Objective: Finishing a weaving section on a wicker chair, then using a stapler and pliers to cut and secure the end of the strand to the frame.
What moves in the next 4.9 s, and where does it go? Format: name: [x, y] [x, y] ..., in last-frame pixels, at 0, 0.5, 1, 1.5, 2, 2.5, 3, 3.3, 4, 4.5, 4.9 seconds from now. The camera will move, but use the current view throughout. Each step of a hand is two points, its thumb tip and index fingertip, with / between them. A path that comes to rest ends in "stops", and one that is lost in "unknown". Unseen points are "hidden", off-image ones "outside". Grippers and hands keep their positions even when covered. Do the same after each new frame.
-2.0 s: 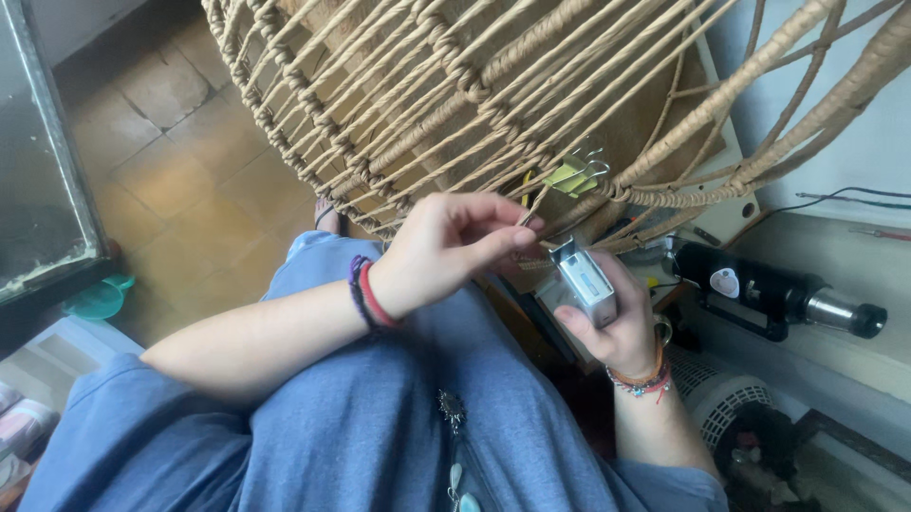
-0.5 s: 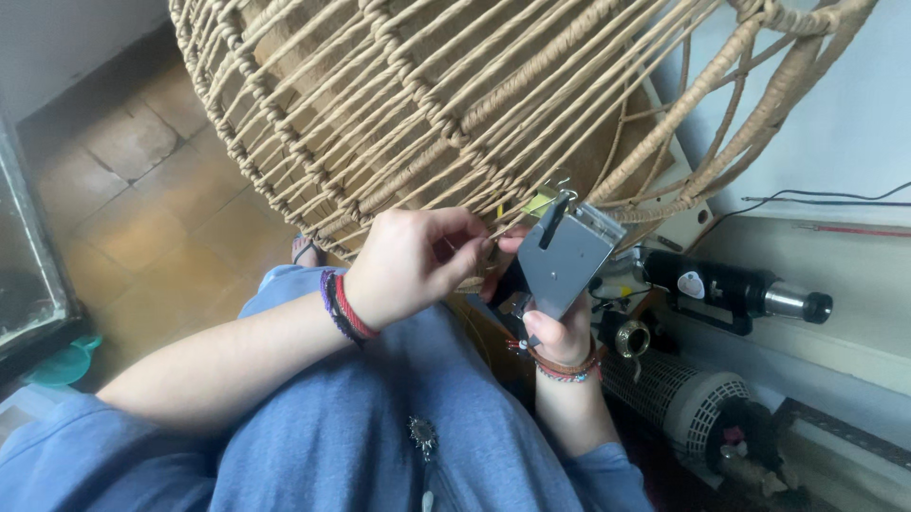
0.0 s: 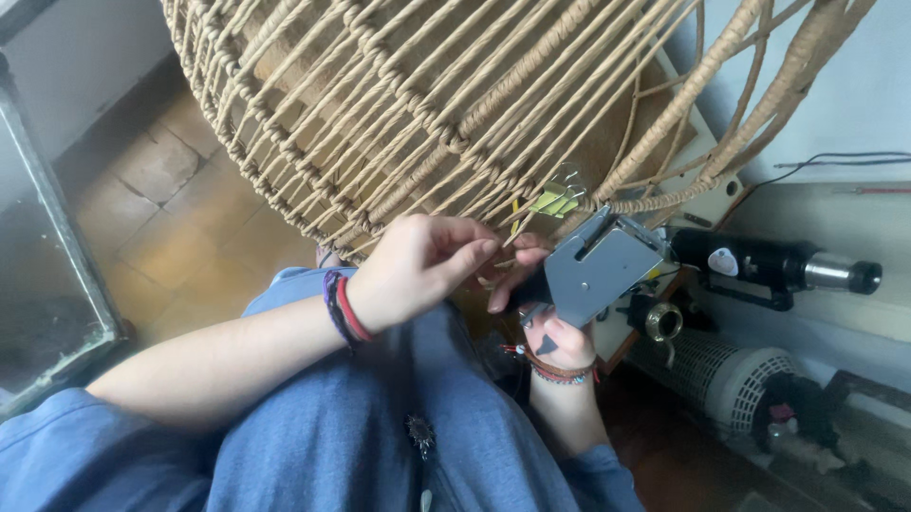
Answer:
grey metal stapler: [595, 267] [617, 312] [625, 308] [610, 296] [576, 284] [567, 286] [561, 283] [562, 283] [569, 288] [579, 304] [606, 301]
loose tan wicker strand: [508, 242] [517, 269] [519, 263] [518, 227] [511, 245] [507, 238] [504, 235] [503, 234] [510, 236] [518, 244] [518, 248]
left hand: [492, 245]/[503, 260] [516, 256]/[542, 263] [524, 239]/[545, 240] [522, 232]/[520, 247] [512, 253]/[522, 247] [499, 245]/[502, 248] [497, 242]/[498, 247] [496, 242]/[496, 249] [498, 248]/[502, 243] [513, 255]/[525, 248] [523, 255]/[535, 250]
right hand: [551, 322]/[522, 242] [576, 358]/[566, 295] [594, 367]/[581, 300] [594, 347]/[572, 292] [577, 314]/[585, 266] [560, 308]/[571, 269] [557, 295]/[570, 268] [554, 290]/[571, 267] [550, 302]/[578, 274] [558, 319]/[585, 289] [569, 324]/[573, 299]

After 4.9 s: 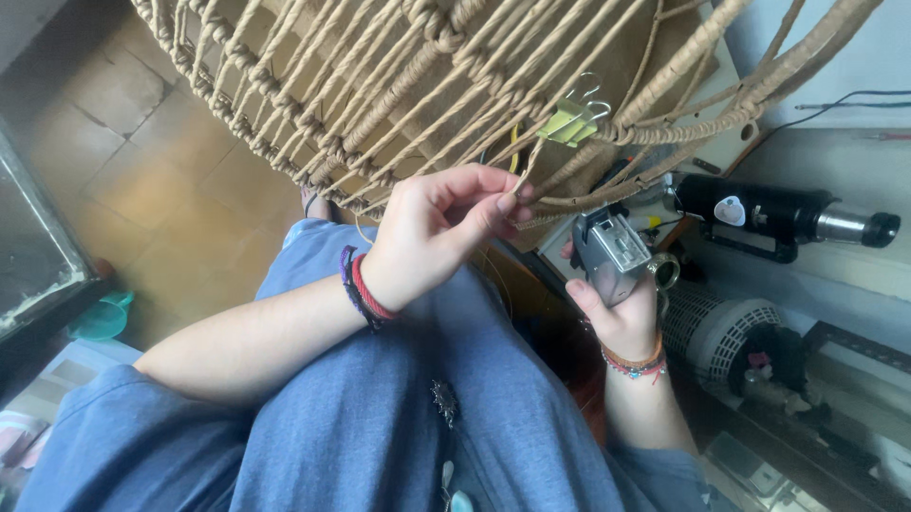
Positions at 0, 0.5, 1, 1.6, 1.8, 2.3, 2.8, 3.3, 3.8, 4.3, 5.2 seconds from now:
grey metal stapler: [611, 253] [621, 252] [595, 265] [596, 265] [590, 257] [610, 240] [587, 236] [585, 227] [590, 222] [592, 228] [582, 260]
loose tan wicker strand: [515, 188] [516, 179] [521, 185] [521, 199] [521, 195] [526, 226] [525, 221] [526, 219] [526, 216] [523, 214] [502, 225]
left hand: [520, 197]/[535, 191] [505, 178]/[537, 186] [517, 198]/[520, 183] [512, 180]/[520, 183] [511, 181]/[519, 182] [521, 204]/[519, 191] [535, 203]/[526, 179] [536, 201]/[527, 173] [538, 199]/[521, 181] [520, 194]/[507, 184] [496, 194]/[502, 193]
right hand: [568, 277]/[574, 250] [578, 278]/[575, 237] [542, 313]/[511, 236] [552, 327]/[493, 230] [550, 314]/[499, 233] [584, 304]/[529, 238] [588, 287]/[532, 234] [592, 291]/[535, 237] [588, 285]/[535, 234] [588, 288]/[528, 237] [545, 324]/[500, 241]

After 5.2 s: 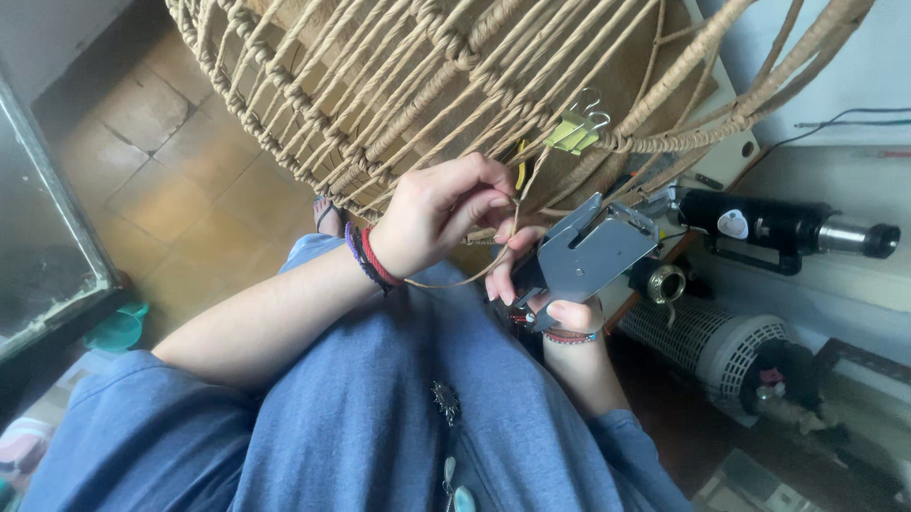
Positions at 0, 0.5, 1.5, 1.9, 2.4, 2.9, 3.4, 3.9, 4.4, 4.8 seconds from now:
grey metal stapler: [587, 255] [558, 311] [656, 355] [693, 347] [583, 263] [572, 181] [564, 170] stops
yellow and black pliers: [521, 165] [521, 165] [521, 165] [521, 165] [521, 165] [521, 165] [521, 165] [517, 217] [512, 268] [568, 318]
loose tan wicker strand: [512, 228] [509, 256] [613, 309] [645, 323] [616, 286] [595, 272] [571, 267] [541, 262] [504, 255] [505, 263]
left hand: [507, 198]/[512, 198] [512, 243]/[514, 240] [592, 302]/[603, 276] [659, 302]/[657, 312] [621, 283]/[614, 305] [595, 271]/[602, 282] [560, 252]/[553, 295] [522, 260]/[520, 281] [501, 267]/[521, 283] [505, 266]/[495, 310]
right hand: [553, 322]/[510, 244] [512, 349]/[491, 275] [604, 384]/[588, 316] [656, 384]/[633, 316] [564, 276]/[565, 271] [551, 205]/[589, 172] [519, 253]/[514, 246] [482, 171]/[529, 142] [504, 283]/[515, 286] [559, 327]/[545, 313]

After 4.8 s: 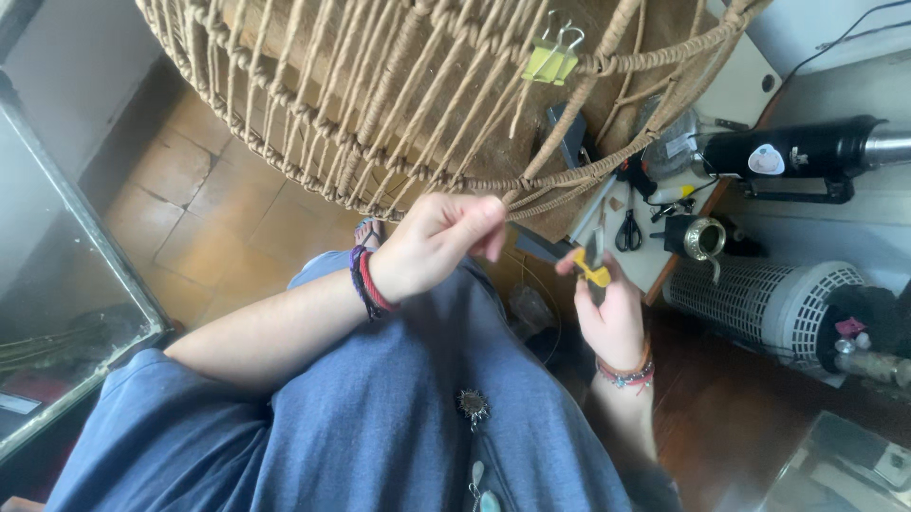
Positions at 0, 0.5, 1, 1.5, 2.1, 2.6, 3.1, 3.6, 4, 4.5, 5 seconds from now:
yellow and black pliers: [592, 266] [542, 233] [549, 225] [563, 223] [593, 211] [566, 214] [569, 225] [546, 244] [541, 229] [558, 256] [556, 275]
loose tan wicker strand: [505, 202] [491, 217] [495, 218] [502, 221] [503, 214] [511, 227] [497, 230] [516, 248] [514, 224] [478, 198] [509, 219]
left hand: [505, 203]/[504, 255] [487, 225]/[497, 248] [500, 229]/[502, 256] [497, 232]/[533, 234] [501, 230]/[520, 256] [508, 231]/[524, 246] [486, 238]/[509, 229] [497, 257]/[516, 257] [502, 242]/[497, 263] [485, 210]/[519, 218] [530, 275]/[539, 227]
right hand: [586, 278]/[567, 266] [572, 249]/[545, 206] [571, 227]/[552, 206] [587, 229]/[567, 207] [613, 228]/[583, 181] [597, 213]/[571, 161] [615, 234]/[588, 168] [588, 218]/[577, 195] [554, 212]/[552, 207] [555, 276]/[528, 252] [562, 309]/[524, 262]

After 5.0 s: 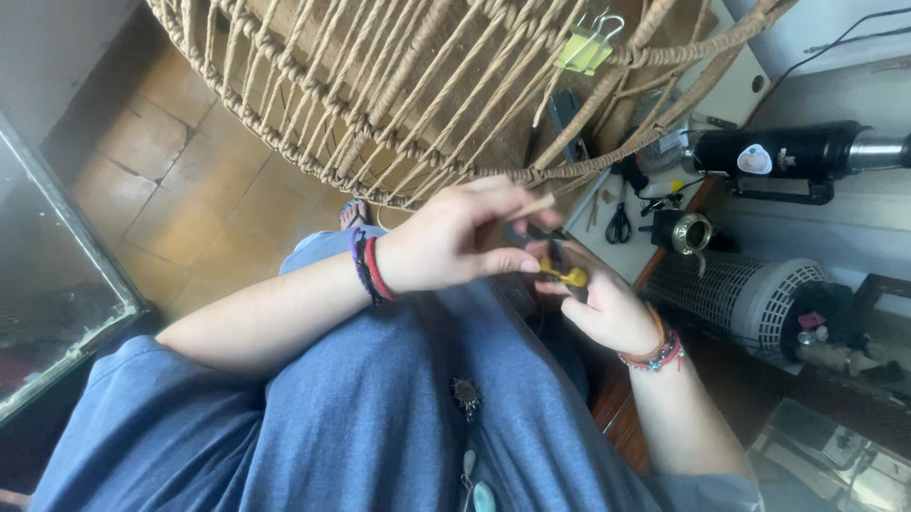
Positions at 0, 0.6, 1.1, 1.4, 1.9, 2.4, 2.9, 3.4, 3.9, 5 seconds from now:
yellow and black pliers: [559, 266] [562, 236] [546, 220] [545, 218] [538, 211] [525, 206] [543, 215] [541, 209] [613, 160] [583, 154]
loose tan wicker strand: [527, 210] [527, 211] [520, 199] [526, 204] [523, 194] [513, 201] [522, 201] [509, 202] [514, 122] [513, 129]
left hand: [546, 268]/[557, 220] [517, 225]/[523, 250] [508, 218]/[492, 247] [516, 222]/[499, 253] [504, 222]/[500, 240] [504, 224]/[495, 244] [504, 233]/[498, 246] [503, 215]/[504, 231] [541, 120]/[547, 127] [534, 131]/[542, 148]
right hand: [563, 300]/[528, 253] [585, 256]/[562, 207] [566, 235]/[557, 199] [569, 227]/[558, 201] [561, 216]/[549, 193] [556, 219]/[543, 193] [576, 227]/[558, 194] [562, 227]/[548, 196] [628, 183]/[614, 138] [617, 173]/[599, 141]

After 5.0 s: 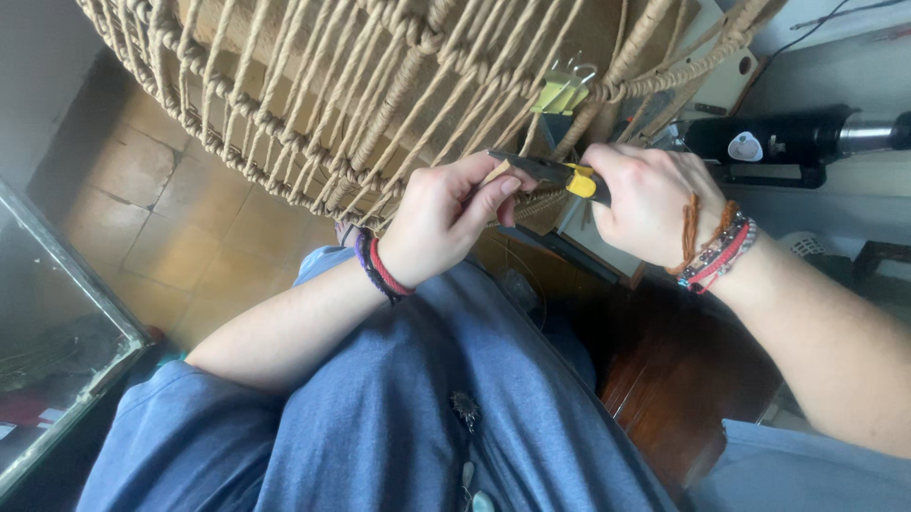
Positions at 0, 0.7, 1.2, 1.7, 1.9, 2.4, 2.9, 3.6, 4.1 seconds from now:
yellow and black pliers: [569, 178] [597, 231] hidden hidden hidden hidden hidden hidden hidden
black and orange glue gun: [621, 160] [621, 160] [621, 160] [628, 135] [633, 139] [808, 132] [812, 218] [801, 221] [799, 215]
loose tan wicker strand: [495, 172] [559, 214] [594, 193] [623, 175] [644, 180] [734, 184] [751, 196] stops
left hand: [516, 174]/[526, 188] [614, 251]/[595, 233] [565, 198]/[555, 189] [628, 182]/[621, 180] [643, 187]/[645, 196] [736, 193]/[724, 196] [746, 208]/[739, 207] stops
right hand: [605, 196]/[585, 163] [571, 259]/[585, 236] [623, 174]/[636, 151] [643, 150]/[646, 135] [646, 145]/[649, 138] [787, 156]/[773, 144] [797, 232]/[779, 218] [782, 233]/[772, 226] [776, 226]/[771, 220]

